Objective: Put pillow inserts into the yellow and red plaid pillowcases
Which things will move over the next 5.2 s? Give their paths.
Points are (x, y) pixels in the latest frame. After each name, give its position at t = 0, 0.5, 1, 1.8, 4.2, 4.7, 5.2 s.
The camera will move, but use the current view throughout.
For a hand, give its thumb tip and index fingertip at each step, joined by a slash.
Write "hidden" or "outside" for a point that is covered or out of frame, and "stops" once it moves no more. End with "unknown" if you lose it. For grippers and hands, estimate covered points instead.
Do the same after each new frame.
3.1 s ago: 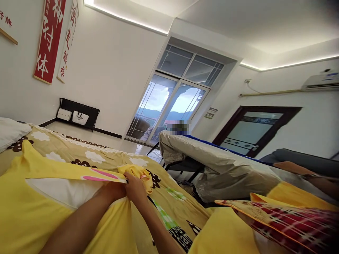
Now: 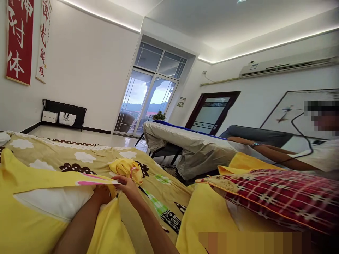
yellow rabbit pillowcase: (61, 205) (55, 213) (53, 208) (45, 226) (48, 240) (28, 224) (29, 227)
white pillow insert: (58, 201) (45, 210) (33, 218) (48, 230) (57, 230) (39, 202) (39, 213)
left hand: (112, 195)/(115, 189) (88, 219)/(95, 207) (93, 232)/(89, 240) outside outside (92, 210)/(96, 194) (90, 210)/(95, 207)

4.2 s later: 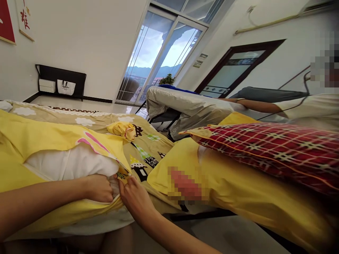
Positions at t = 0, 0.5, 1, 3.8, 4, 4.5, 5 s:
yellow rabbit pillowcase: (64, 169) (47, 163) (49, 165) (51, 160) (52, 162) (48, 167) (49, 170)
white pillow insert: (69, 164) (53, 152) (55, 159) (46, 145) (42, 137) (50, 134) (52, 136)
left hand: (109, 195)/(105, 200) (94, 155)/(97, 146) (93, 156)/(97, 154) (70, 156)/(66, 156) (58, 137)/(55, 141) (45, 139)/(37, 144) (49, 139)/(47, 143)
right hand: (123, 187)/(120, 182) (110, 158)/(110, 160) (109, 170)/(108, 170) (96, 144)/(97, 146) (107, 147)/(104, 147) (112, 158)/(112, 160) (103, 153)/(103, 157)

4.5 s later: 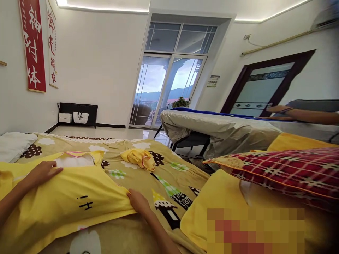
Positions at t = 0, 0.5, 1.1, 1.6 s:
yellow rabbit pillowcase: (61, 198) (62, 200) (63, 202) (68, 202)
white pillow insert: (66, 162) (68, 164) (71, 169) (72, 169)
left hand: (62, 167)/(55, 172) (66, 167)/(63, 171) (68, 171)/(65, 176) (57, 160)/(54, 164)
right hand: (129, 193)/(129, 196) (118, 186)/(119, 192) (115, 188)/(117, 190) (123, 182)/(123, 184)

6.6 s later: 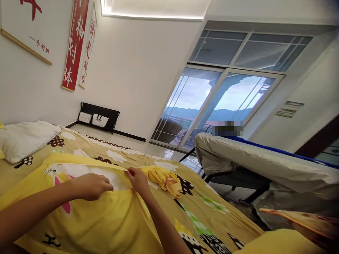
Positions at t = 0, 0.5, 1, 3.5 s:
yellow rabbit pillowcase: (85, 208) (85, 212) (90, 213) (93, 206)
white pillow insert: (90, 174) (81, 180) (86, 184) (93, 194)
left hand: (100, 188)/(109, 192) (126, 194)/(127, 190) (136, 183)/(139, 174) (150, 201)/(151, 199)
right hand: (126, 171)/(126, 175) (130, 180)/(128, 176) (143, 179)/(135, 173) (156, 186)/(147, 178)

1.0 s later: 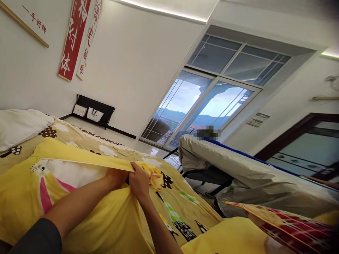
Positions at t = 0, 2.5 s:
yellow rabbit pillowcase: (79, 201) (83, 194)
white pillow insert: (77, 174) (83, 183)
left hand: (125, 175)/(129, 166) (135, 191)/(136, 189)
right hand: (132, 171)/(125, 165) (143, 178)/(135, 171)

